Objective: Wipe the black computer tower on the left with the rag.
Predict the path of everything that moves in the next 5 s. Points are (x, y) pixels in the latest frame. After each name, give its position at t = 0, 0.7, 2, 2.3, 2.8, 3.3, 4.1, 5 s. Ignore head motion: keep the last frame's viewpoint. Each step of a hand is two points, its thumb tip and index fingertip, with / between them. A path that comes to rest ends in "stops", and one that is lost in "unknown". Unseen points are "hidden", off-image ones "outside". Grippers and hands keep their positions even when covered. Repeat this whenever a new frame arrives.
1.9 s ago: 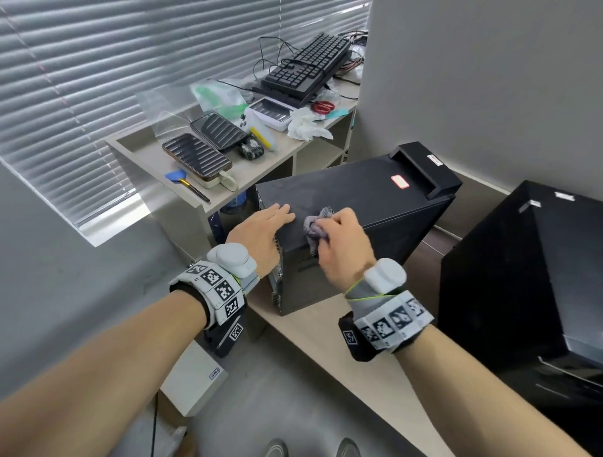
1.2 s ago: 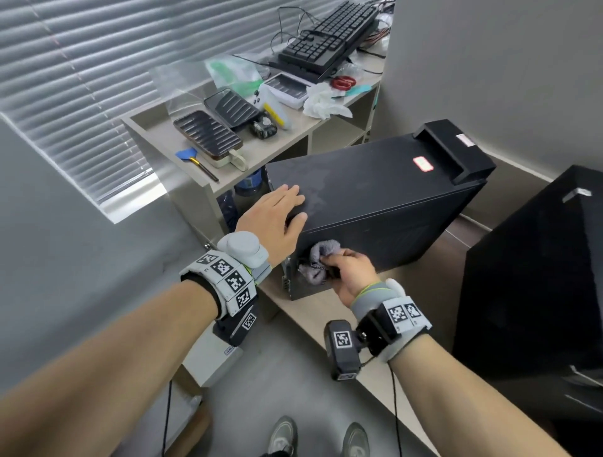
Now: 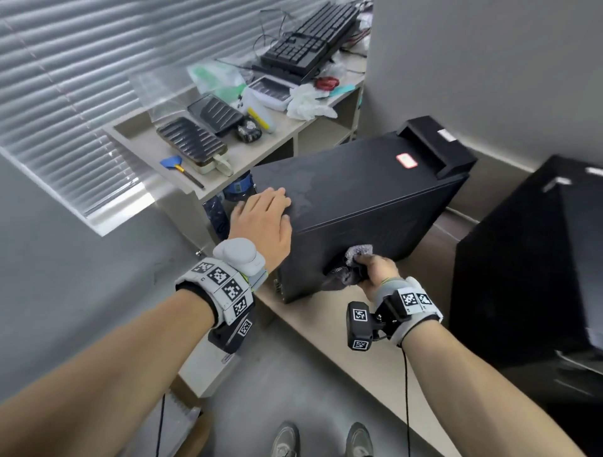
gray cloth rag: (350, 266) (448, 184) (466, 275) (473, 309) (472, 316) (477, 312) (495, 310) (461, 262)
black computer tower with raised front handle: (356, 205) (356, 209) (344, 240) (360, 242) (366, 240) (401, 257) (397, 254) (384, 246)
left hand: (285, 216)/(287, 202) (312, 238)/(323, 185) (380, 251)/(360, 211) (470, 219)/(430, 230) (495, 239)/(433, 223) (483, 315)/(454, 263) (467, 312)/(458, 233) (439, 300)/(435, 228)
right hand: (353, 261)/(356, 256) (464, 161)/(462, 141) (485, 266)/(475, 242) (472, 312)/(479, 298) (470, 325)/(480, 303) (494, 312)/(501, 292) (508, 281)/(518, 278) (477, 273)/(449, 257)

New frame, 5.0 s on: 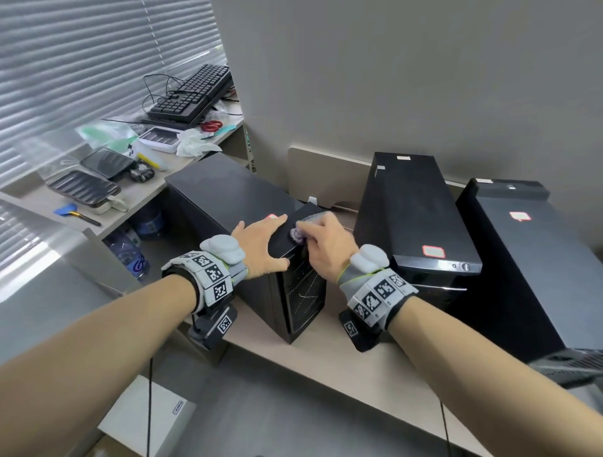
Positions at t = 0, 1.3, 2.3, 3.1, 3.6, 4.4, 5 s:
gray cloth rag: (301, 231) (323, 255) (299, 280) (299, 276) (302, 299) (316, 281) (312, 280)
left hand: (291, 261)/(284, 213) (277, 230)/(284, 212) stops
right hand: (312, 235)/(295, 230) (328, 233)/(332, 230) (300, 268)/(307, 264) (302, 264)/(308, 264) (300, 291)/(307, 287) (324, 259)/(322, 258) (317, 258)/(317, 256)

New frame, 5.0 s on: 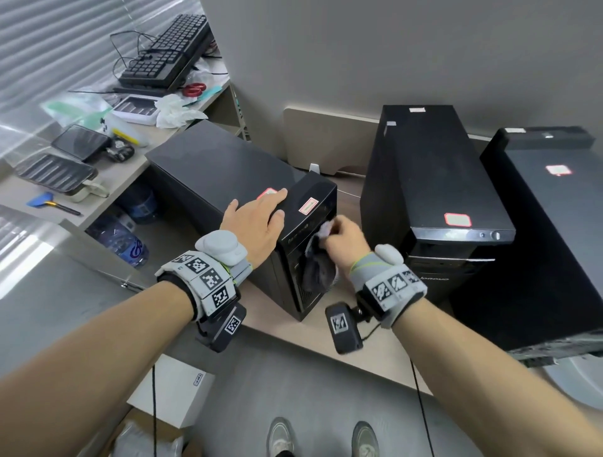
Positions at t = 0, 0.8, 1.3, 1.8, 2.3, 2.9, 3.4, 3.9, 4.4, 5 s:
gray cloth rag: (318, 259) (297, 290) (318, 283) (328, 259) (333, 258) (318, 284) (312, 288) (311, 295) (319, 301) (328, 295)
right hand: (323, 235)/(323, 232) (296, 272)/(307, 265) (316, 282)/(315, 277) (332, 252)/(336, 248) (322, 269)/(324, 262) (320, 269)/(323, 266) (311, 285)/(312, 282) (314, 289)/(313, 293) (317, 290)/(318, 292) (327, 281)/(329, 284)

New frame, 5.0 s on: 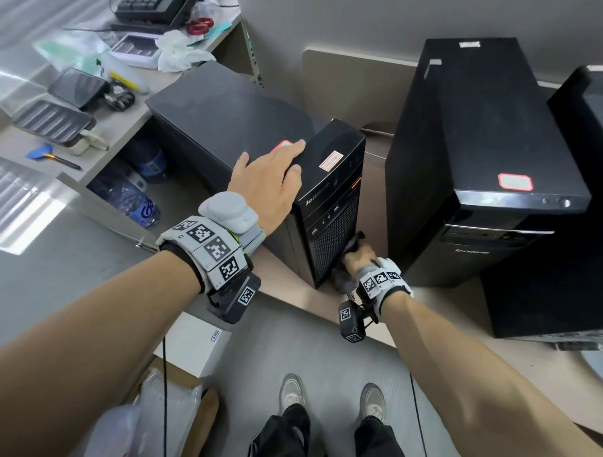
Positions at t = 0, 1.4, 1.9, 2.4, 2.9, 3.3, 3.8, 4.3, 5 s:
gray cloth rag: (346, 264) (339, 272) (333, 277) (311, 286) (313, 270) (327, 250) (318, 253) (336, 240) (328, 284)
right hand: (345, 249)/(347, 252) (344, 257)/(343, 253) (339, 262)/(338, 255) (323, 273)/(326, 265) (324, 254)/(328, 248) (331, 228)/(334, 221) (322, 242)/(323, 239) (348, 218)/(350, 216) (337, 264)/(333, 261)

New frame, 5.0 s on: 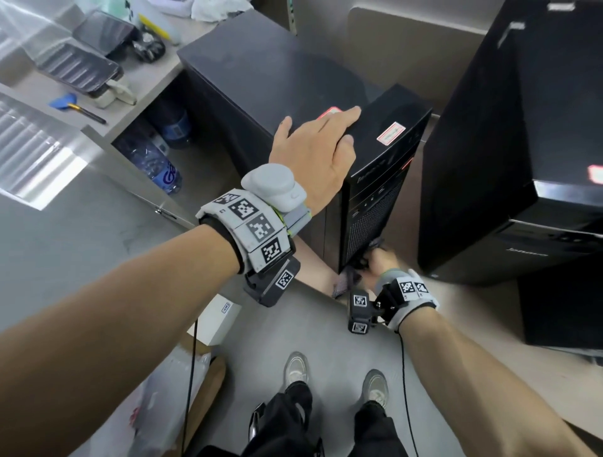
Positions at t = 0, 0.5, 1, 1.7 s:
gray cloth rag: (354, 270) (375, 252) (334, 273) (502, 365)
left hand: (341, 135)/(354, 108) (341, 134)/(357, 109) (340, 136)/(355, 109) (582, 297)/(566, 292)
right hand: (366, 251)/(363, 247) (373, 245)/(368, 245) (353, 275)/(356, 262) (526, 366)/(516, 353)

